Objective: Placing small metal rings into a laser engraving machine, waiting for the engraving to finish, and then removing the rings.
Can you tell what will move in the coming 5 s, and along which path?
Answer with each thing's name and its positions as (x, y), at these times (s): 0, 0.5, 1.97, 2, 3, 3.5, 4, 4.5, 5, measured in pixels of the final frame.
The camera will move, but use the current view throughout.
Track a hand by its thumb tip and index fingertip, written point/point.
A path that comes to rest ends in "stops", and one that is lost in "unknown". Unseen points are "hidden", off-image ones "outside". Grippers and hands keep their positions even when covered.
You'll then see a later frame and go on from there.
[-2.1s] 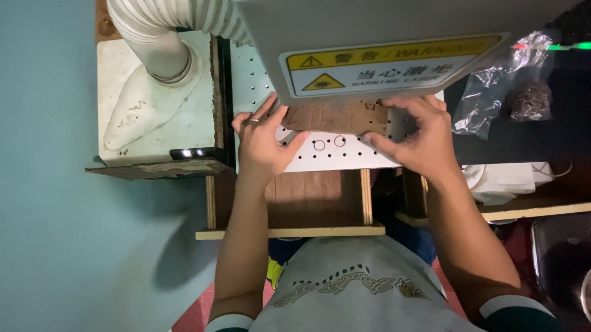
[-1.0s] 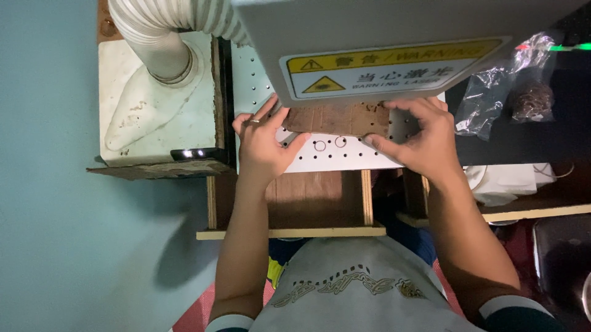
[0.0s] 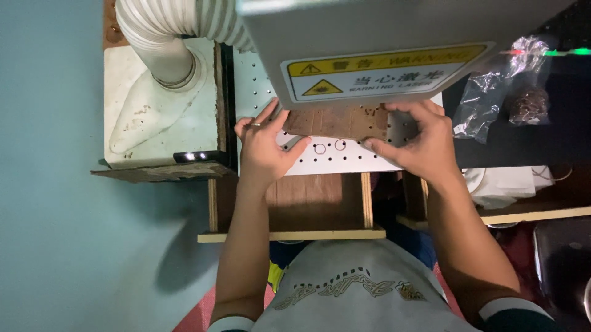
small metal ring: (340, 145) (340, 145) (339, 149) (339, 149) (342, 166) (339, 107) (334, 100) stops
left hand: (305, 141)/(287, 105) (306, 142)/(286, 104) (306, 139)/(295, 117) (304, 138)/(294, 118) (338, 164)/(338, 162) (319, 114)/(315, 100) (324, 105)/(325, 101) stops
right hand: (371, 144)/(388, 110) (374, 138)/(399, 103) (341, 157)/(342, 155) (342, 156)/(343, 156) (345, 166)/(349, 166) (344, 109)/(344, 109) (344, 104)/(342, 101) stops

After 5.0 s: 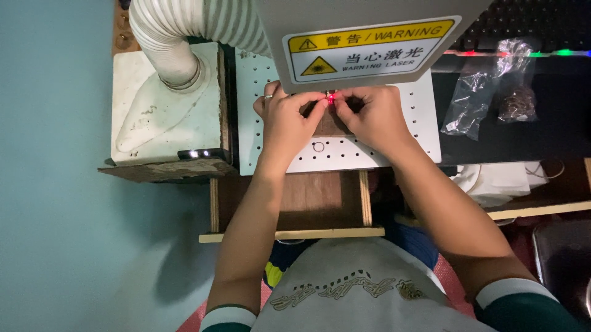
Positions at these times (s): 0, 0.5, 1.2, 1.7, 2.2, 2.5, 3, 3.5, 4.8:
left hand: (322, 101)/(322, 98) (321, 101)/(320, 99) (306, 133)/(285, 98) (306, 138)/(288, 105) stops
right hand: (340, 102)/(338, 98) (339, 101)/(339, 98) (369, 121)/(382, 97) (363, 140)/(376, 101) (362, 140)/(375, 101) (363, 140)/(376, 101) (362, 141)/(376, 103) (363, 141)/(376, 102) (371, 135)/(393, 95)

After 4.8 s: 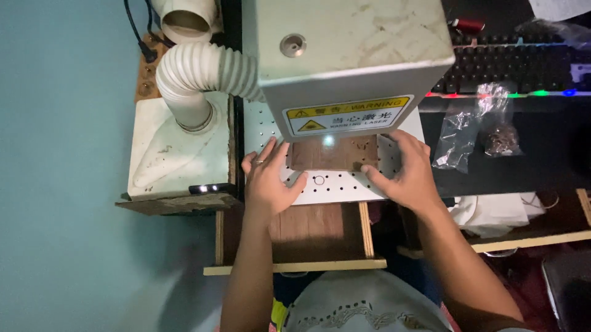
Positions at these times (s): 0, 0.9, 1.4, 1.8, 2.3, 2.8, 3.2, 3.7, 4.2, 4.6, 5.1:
small metal ring: (319, 180) (319, 180) (319, 180) (331, 187) (351, 198) (346, 215) (341, 214) (334, 182) (330, 136) stops
left hand: (305, 176)/(286, 142) (291, 166)/(279, 162) (323, 190)/(318, 188) (322, 193)/(321, 191) (357, 207)/(352, 196) (354, 224)/(353, 216) (344, 211)/(344, 210) (328, 182)/(331, 177) (317, 151)/(313, 142) (318, 141)/(320, 136) (319, 140)/(316, 136)
right hand: (365, 171)/(384, 134) (347, 128)/(349, 126) (378, 115)/(376, 116) (387, 117)/(385, 121) (357, 201)/(364, 198) (349, 220)/(350, 218) (342, 221)/(342, 214) (334, 186)/(333, 188) (336, 139)/(338, 140) (338, 137)/(339, 137) (335, 136)/(337, 134)

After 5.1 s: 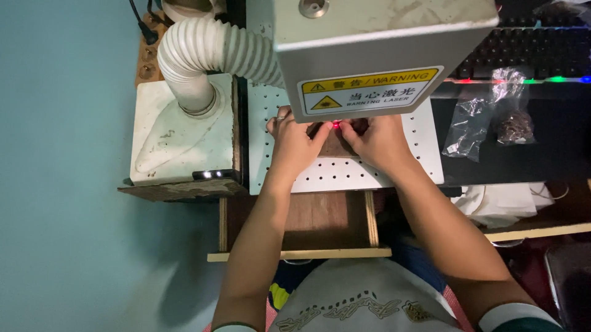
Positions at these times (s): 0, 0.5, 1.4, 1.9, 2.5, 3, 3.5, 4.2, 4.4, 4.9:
left hand: (328, 126)/(325, 121) (328, 127)/(323, 123) (317, 162)/(294, 126) (316, 163)/(296, 129) (316, 163)/(296, 129) (318, 163)/(296, 129) stops
right hand: (344, 121)/(346, 119) (342, 123)/(345, 119) (365, 162)/(376, 129) (366, 162)/(374, 127) (367, 162)/(375, 128) (367, 160)/(374, 128) (367, 161)/(374, 127) stops

